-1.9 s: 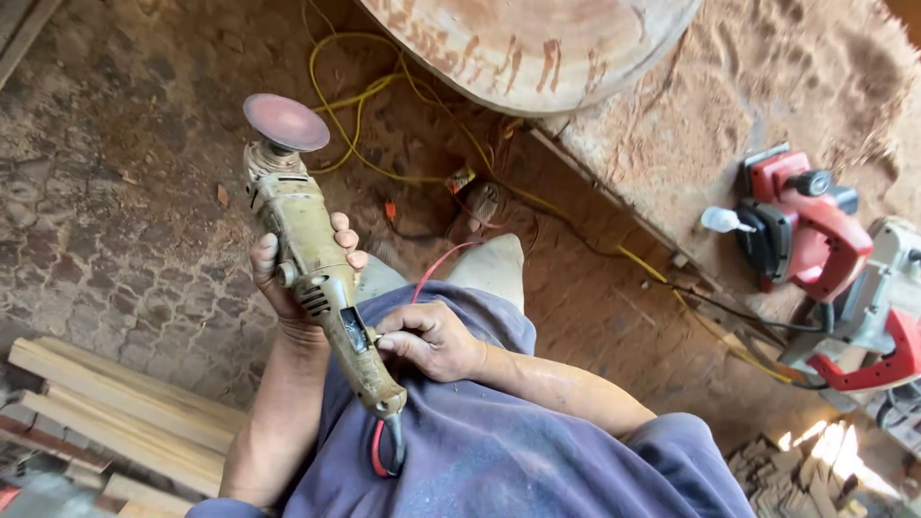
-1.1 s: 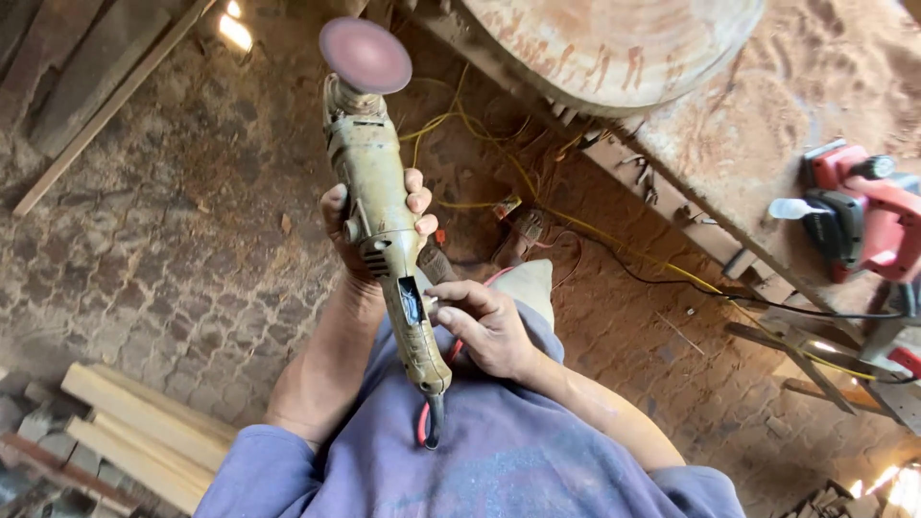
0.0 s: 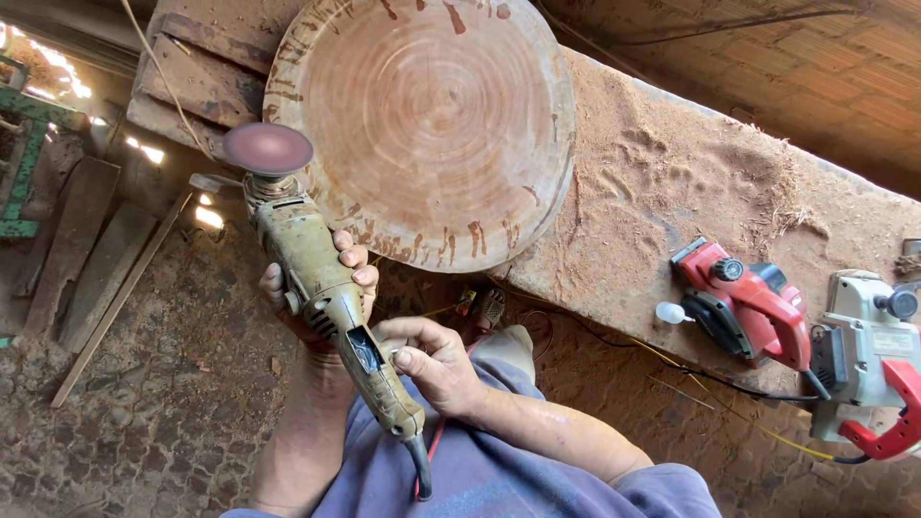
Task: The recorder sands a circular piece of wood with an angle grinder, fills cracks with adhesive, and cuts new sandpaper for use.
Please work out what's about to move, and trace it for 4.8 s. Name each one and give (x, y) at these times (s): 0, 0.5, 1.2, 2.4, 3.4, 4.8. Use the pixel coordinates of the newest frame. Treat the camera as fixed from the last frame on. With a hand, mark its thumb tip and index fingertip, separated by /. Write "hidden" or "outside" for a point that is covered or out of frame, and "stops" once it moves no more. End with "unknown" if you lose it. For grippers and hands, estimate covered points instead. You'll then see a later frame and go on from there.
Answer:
olive angle grinder with sanding disc: (314, 273) (303, 168) (339, 208) (388, 218) (256, 161) (389, 179)
left hand: (264, 265)/(324, 236) (283, 151)/(322, 136) (334, 216)/(332, 216) (366, 243)/(375, 216) (172, 179)/(245, 115) (379, 186)/(389, 176)
right hand: (392, 353)/(382, 328) (391, 256)/(393, 240) (320, 190)/(337, 197) (349, 231)/(375, 222) (303, 301)/(325, 236) (386, 291)/(405, 287)

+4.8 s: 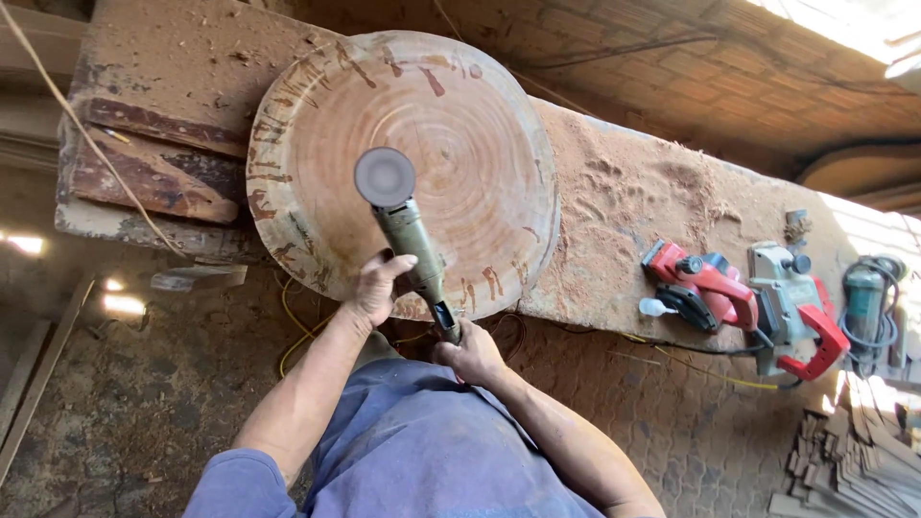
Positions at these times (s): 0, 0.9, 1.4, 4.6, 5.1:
left hand: (415, 257)/(412, 243) (429, 372)/(400, 364) (401, 405)/(372, 397) outside outside
right hand: (436, 353)/(446, 343) (604, 412)/(598, 426) (559, 424)/(557, 417) outside outside

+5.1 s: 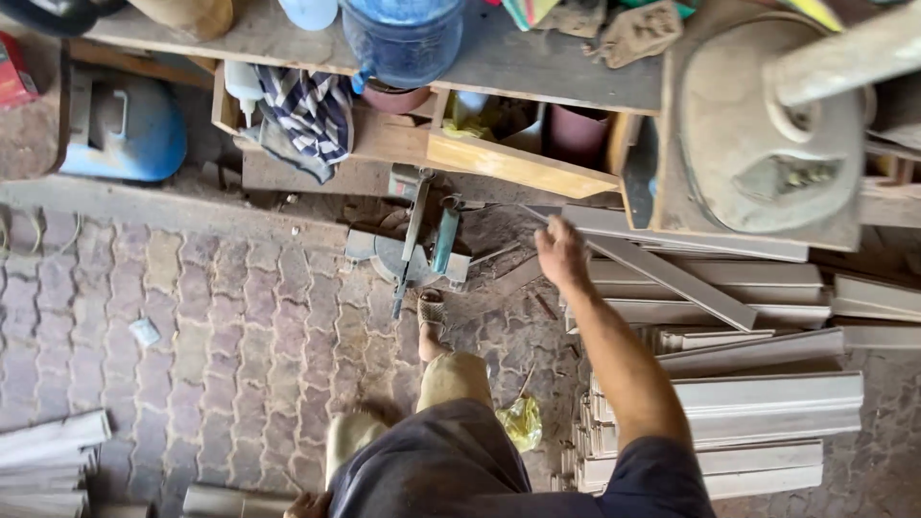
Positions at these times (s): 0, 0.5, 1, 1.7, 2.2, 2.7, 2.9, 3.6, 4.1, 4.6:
maroon sandpaper roll: (396, 95) (374, 93) (354, 92) (390, 342) (515, 397) (528, 493) outside outside outside outside
left hand: (332, 485)/(322, 496) (347, 500)/(352, 505) outside (276, 429)/(265, 433) unknown
right hand: (542, 230)/(547, 221) (374, 157)/(365, 111) (388, 105)/(383, 104) (402, 383)/(415, 386) (497, 401)/(513, 384) outside outside outside outside outside

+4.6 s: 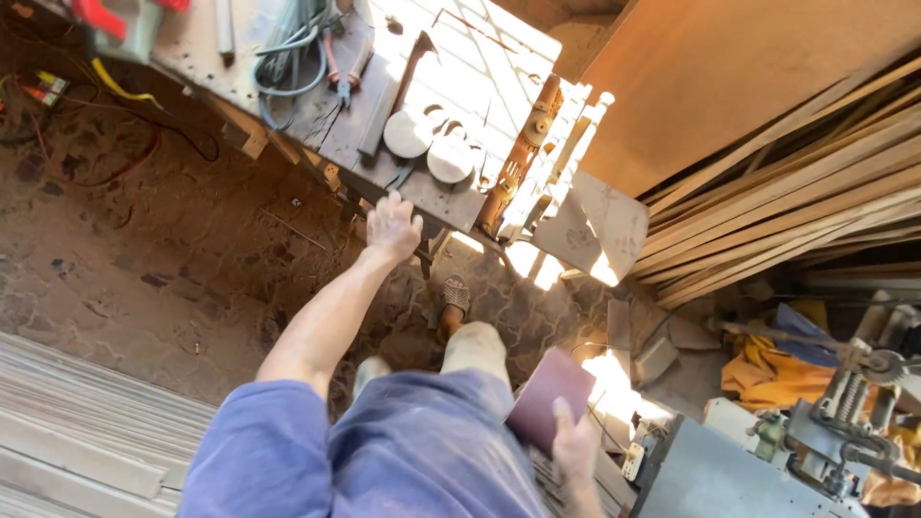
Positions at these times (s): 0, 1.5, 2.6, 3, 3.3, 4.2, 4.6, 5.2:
maroon sandpaper roll: (551, 400) (592, 265) (565, 268) (503, 255) (290, 230) outside outside outside
large dark-handled scissors: (404, 173) (457, 114) (457, 109) (371, 83) (137, 253) outside outside outside
left hand: (414, 211)/(405, 220) (445, 119)/(430, 129) (450, 130)/(448, 142) (382, 129)/(372, 116) (154, 277)/(154, 286) outside outside outside
right hand: (563, 399)/(555, 409) (587, 274)/(588, 290) (569, 276)/(571, 282) (503, 268)/(506, 269) (279, 253)/(289, 244) outside outside outside

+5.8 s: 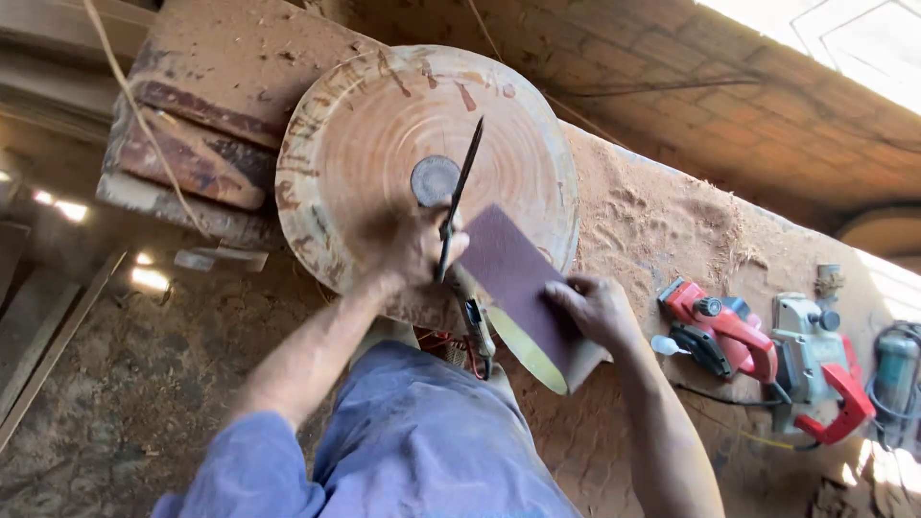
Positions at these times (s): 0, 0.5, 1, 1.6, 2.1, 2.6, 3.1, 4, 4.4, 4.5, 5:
maroon sandpaper roll: (530, 295) (493, 215) (492, 209) (492, 198) (496, 198) (497, 201) (494, 211) (492, 234) (493, 240) (499, 243) (494, 249)
large dark-handled scissors: (455, 209) (376, 174) (394, 273) (448, 232) (448, 233) (448, 228) (441, 238) (446, 256) (449, 271) (446, 274) (442, 292)
left hand: (471, 236)/(464, 224) (380, 202)/(370, 207) (371, 296)/(362, 293) (433, 256)/(425, 254) (421, 256)/(422, 253) (426, 250)/(428, 245) (428, 254)/(426, 251) (435, 269)/(423, 267) (437, 278)/(421, 283) (436, 285)/(419, 288) (430, 297)/(419, 300)
right hand: (539, 291)/(554, 299) (501, 215)/(516, 233) (511, 212)/(525, 221) (514, 210)/(528, 213) (514, 210)/(527, 210) (509, 215)/(520, 214) (502, 222)/(511, 219) (496, 236)/(499, 231) (492, 249)/(499, 240) (489, 254)/(496, 244) (483, 266)/(490, 258)

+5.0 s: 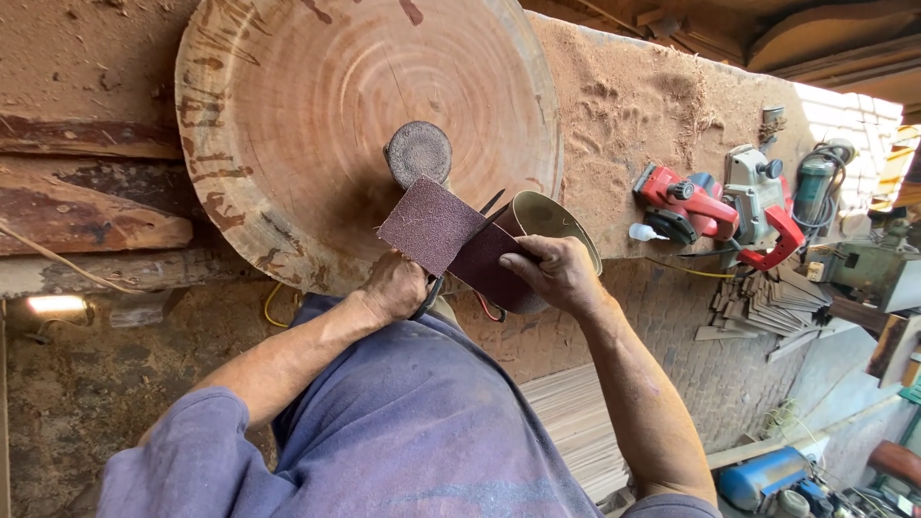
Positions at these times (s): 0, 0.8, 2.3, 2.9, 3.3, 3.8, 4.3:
maroon sandpaper roll: (524, 253) (539, 300) (607, 430) (918, 296) (911, 205) (920, 215) (920, 215)
large dark-handled scissors: (443, 269) (344, 233) hidden hidden hidden hidden hidden
square piece of sandpaper: (429, 226) (338, 206) hidden hidden hidden hidden hidden
left hand: (433, 279)/(422, 284) (383, 258)/(374, 268) (647, 376)/(644, 364) (682, 327)/(661, 311) (658, 360)/(630, 360) (638, 409)/(619, 416) (635, 395)/(615, 399)
right hand: (504, 261)/(506, 246) (547, 319)/(555, 307) (586, 431)/(581, 434) (877, 302)/(876, 306) (876, 226)/(879, 214) (784, 218)/(790, 203) (824, 251)/(826, 230)

